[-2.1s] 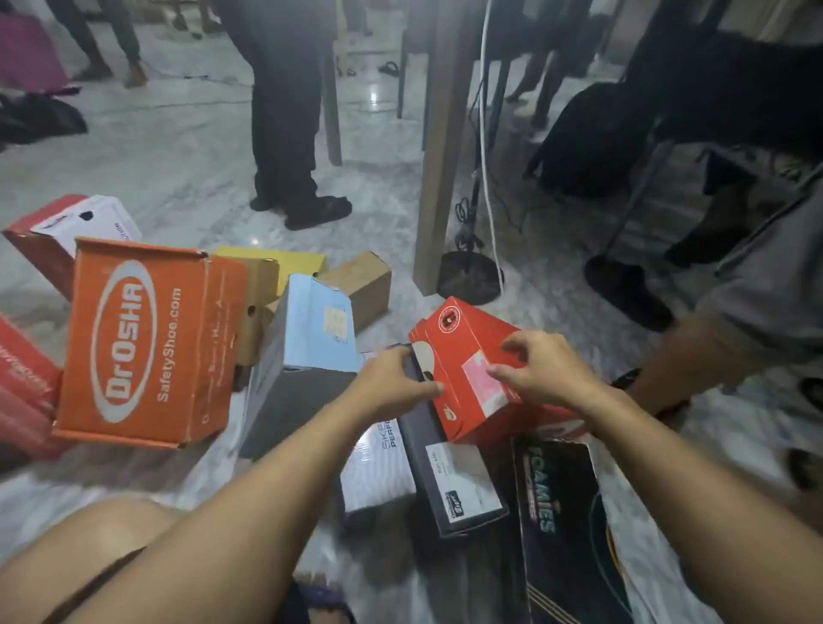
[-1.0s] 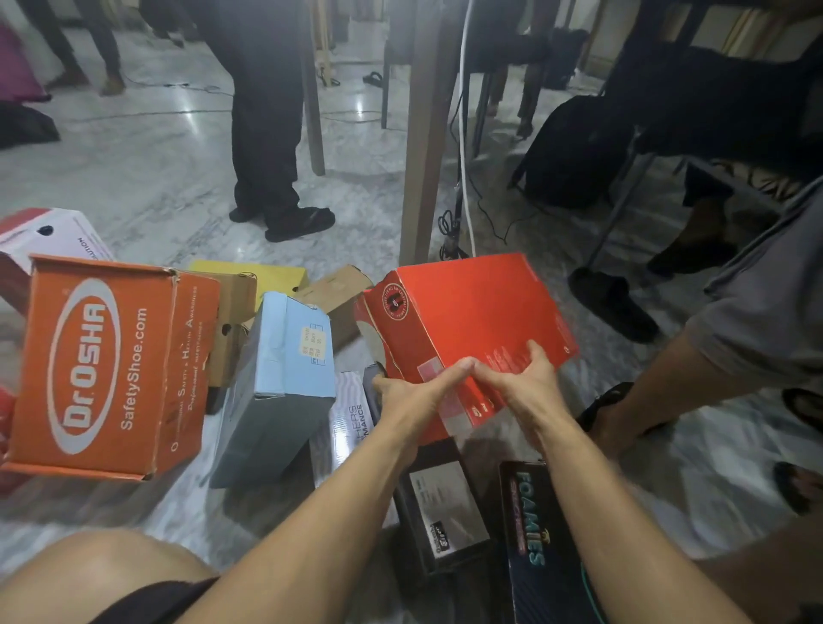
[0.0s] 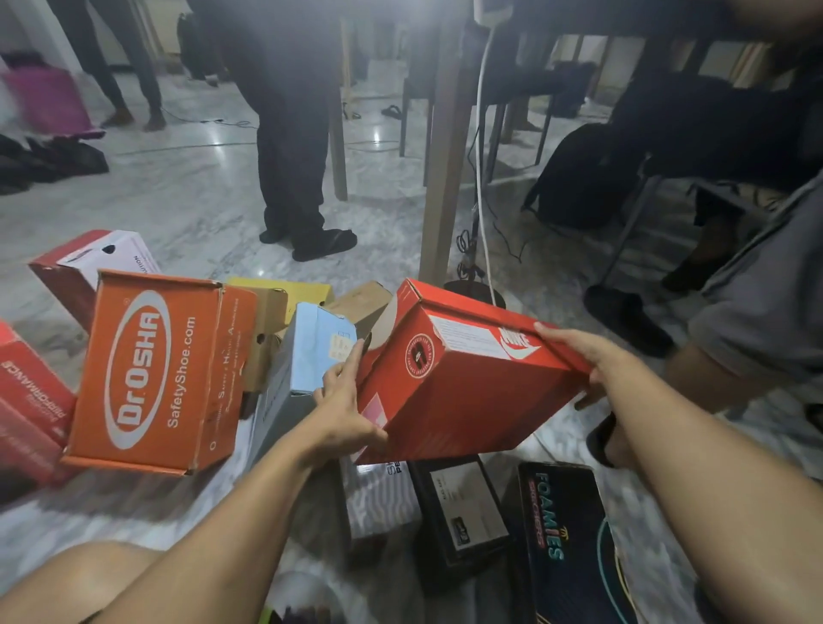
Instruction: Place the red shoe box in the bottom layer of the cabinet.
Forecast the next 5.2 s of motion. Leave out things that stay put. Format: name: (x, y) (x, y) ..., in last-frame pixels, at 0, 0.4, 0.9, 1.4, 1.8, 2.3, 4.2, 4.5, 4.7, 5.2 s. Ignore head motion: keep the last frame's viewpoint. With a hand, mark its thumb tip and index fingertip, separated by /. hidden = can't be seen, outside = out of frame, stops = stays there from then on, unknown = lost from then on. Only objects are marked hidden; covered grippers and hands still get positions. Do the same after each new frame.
red Nike shoe box: (463, 376) (480, 386) (421, 394) outside hidden hidden hidden outside outside outside
left hand: (386, 439)/(363, 339) (373, 316)/(424, 371) (296, 338)/(320, 341) outside outside unknown
right hand: (525, 329)/(546, 352) (562, 299)/(562, 322) (574, 316)/(582, 323) (320, 287)/(319, 280) outside outside unknown

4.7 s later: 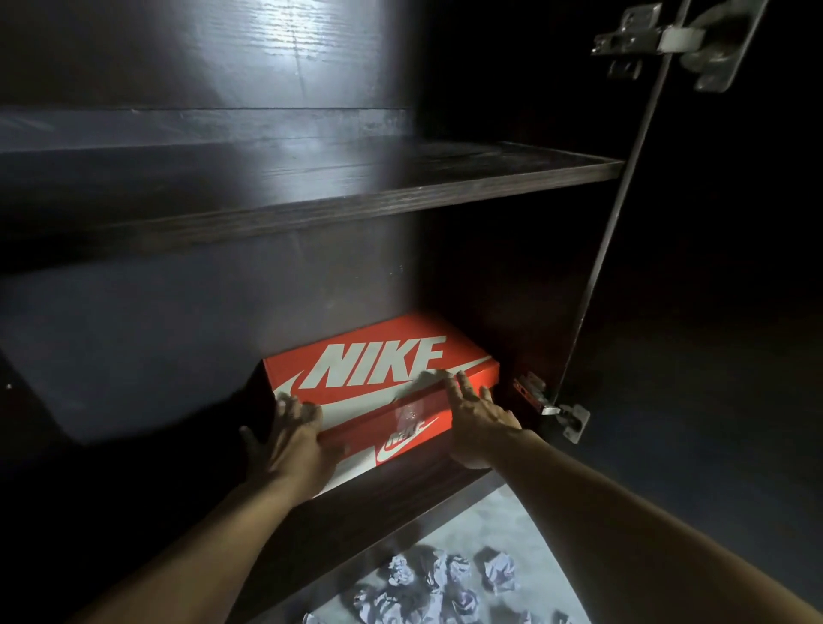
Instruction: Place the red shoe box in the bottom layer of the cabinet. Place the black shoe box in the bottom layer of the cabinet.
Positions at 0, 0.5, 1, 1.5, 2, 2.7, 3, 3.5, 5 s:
red Nike shoe box: (379, 390) (450, 448) stops
left hand: (351, 435)/(318, 398) (588, 605)/(524, 525) unknown
right hand: (451, 441)/(445, 369) outside/(744, 523) unknown

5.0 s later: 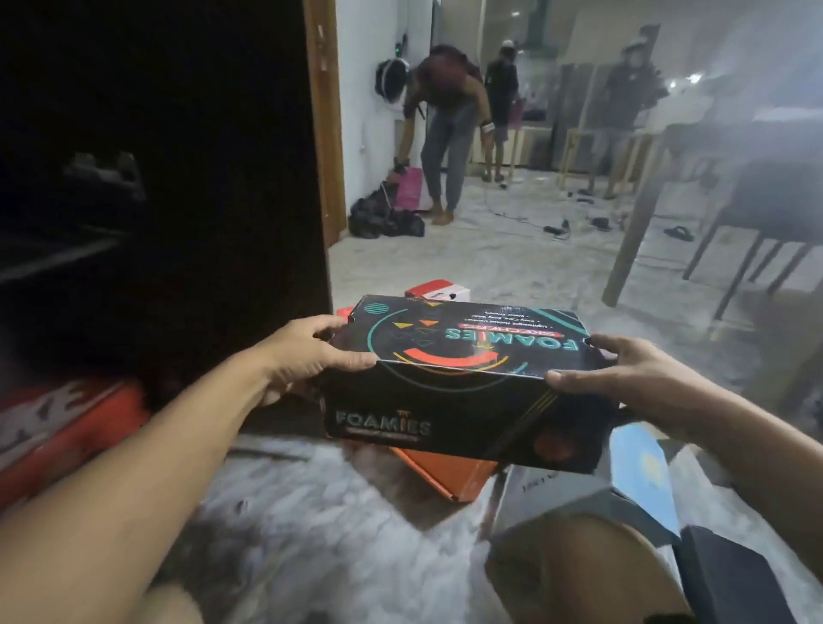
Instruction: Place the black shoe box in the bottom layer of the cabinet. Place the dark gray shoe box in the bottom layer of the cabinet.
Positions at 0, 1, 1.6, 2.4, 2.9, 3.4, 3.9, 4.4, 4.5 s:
black Foamies shoe box: (465, 380) (138, 459) (28, 450) (8, 415) stops
dark gray Onitsuka Tiger shoe box: (733, 576) (733, 576) (733, 576) (733, 576) (733, 576) (733, 576) (733, 576) outside outside
left hand: (383, 374)/(366, 326) outside outside outside (39, 420)/outside (348, 405)/(327, 385) (677, 516)/(635, 497) (742, 602)/(734, 598) (738, 594)/(742, 585)
right hand: (542, 386)/(547, 350) (181, 441)/(186, 410) (84, 400)/(102, 373) (70, 403)/(38, 361) (145, 393)/(145, 380) (398, 398)/(400, 372) (712, 551)/(718, 540) outside outside

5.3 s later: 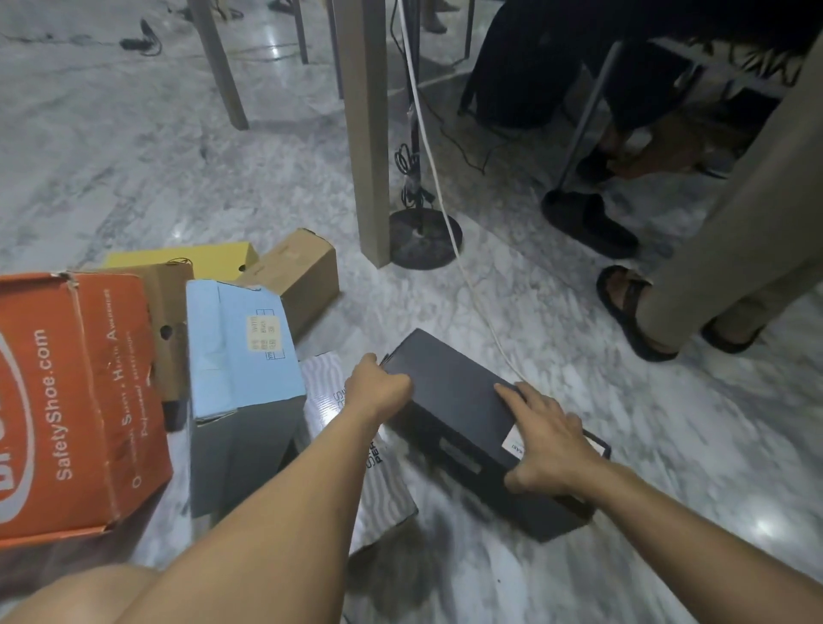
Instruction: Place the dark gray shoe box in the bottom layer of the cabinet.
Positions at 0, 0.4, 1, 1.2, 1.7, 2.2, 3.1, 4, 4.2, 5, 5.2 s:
dark gray Onitsuka Tiger shoe box: (482, 427) (488, 447) (508, 424) (508, 420) (494, 302) (209, 224) hidden hidden hidden hidden hidden
left hand: (408, 387)/(391, 371) (396, 410)/(393, 396) (432, 406)/(433, 398) (431, 400)/(425, 384) (428, 295)/(382, 260) (136, 250)/(58, 212) unknown
right hand: (510, 485)/(499, 386) (538, 444)/(519, 393) (530, 486)/(603, 473) (532, 482)/(605, 471) (546, 329)/(616, 319) (318, 232)/(405, 195) unknown

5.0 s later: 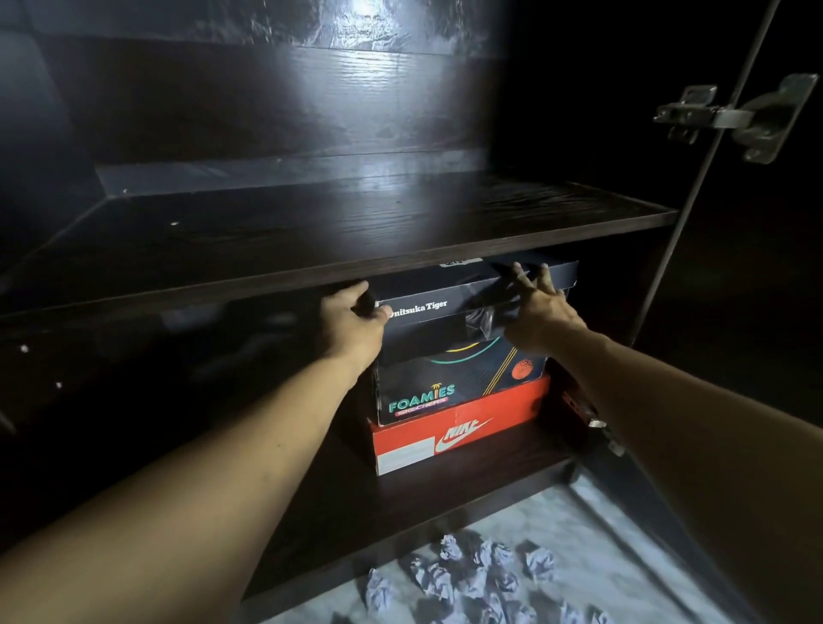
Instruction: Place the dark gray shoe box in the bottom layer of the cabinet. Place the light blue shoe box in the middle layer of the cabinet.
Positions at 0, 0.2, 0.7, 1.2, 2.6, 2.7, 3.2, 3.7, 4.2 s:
dark gray Onitsuka Tiger shoe box: (463, 306) (470, 304) (502, 314) stops
left hand: (387, 307)/(365, 281) (387, 307)/(362, 283) (600, 459)/(554, 438) unknown
right hand: (511, 318)/(511, 260) (512, 328)/(515, 261) (743, 478)/(741, 428) unknown

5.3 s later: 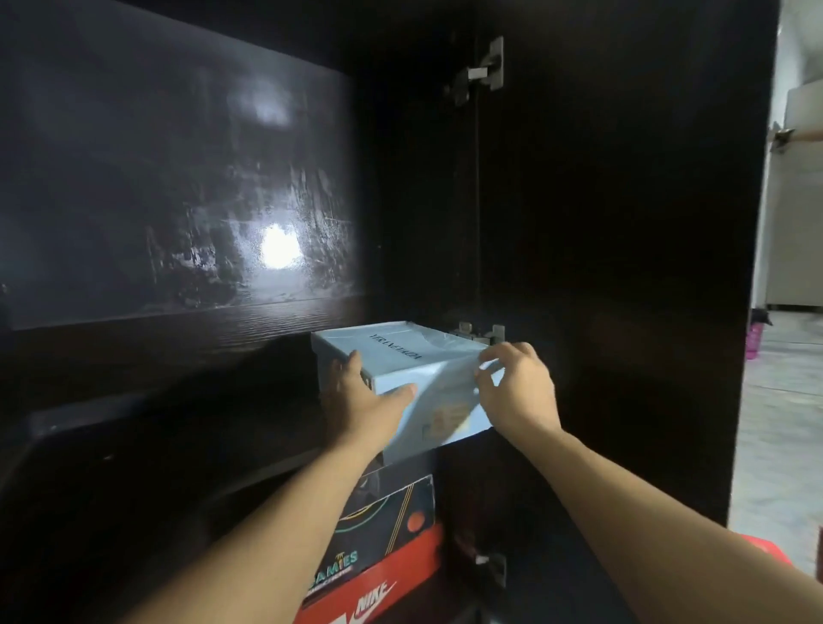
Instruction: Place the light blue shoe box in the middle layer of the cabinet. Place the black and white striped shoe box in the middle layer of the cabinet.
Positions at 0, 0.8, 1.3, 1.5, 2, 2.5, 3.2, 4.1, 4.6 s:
light blue shoe box: (411, 383) (379, 365) (384, 367) (384, 367) hidden hidden hidden hidden hidden
left hand: (415, 383)/(367, 352) (380, 379)/(349, 327) (523, 457)/(491, 405) (674, 591)/(613, 509) outside unknown
right hand: (479, 370)/(480, 355) (445, 389)/(441, 334) (552, 445)/(548, 412) (701, 534)/(692, 506) outside unknown

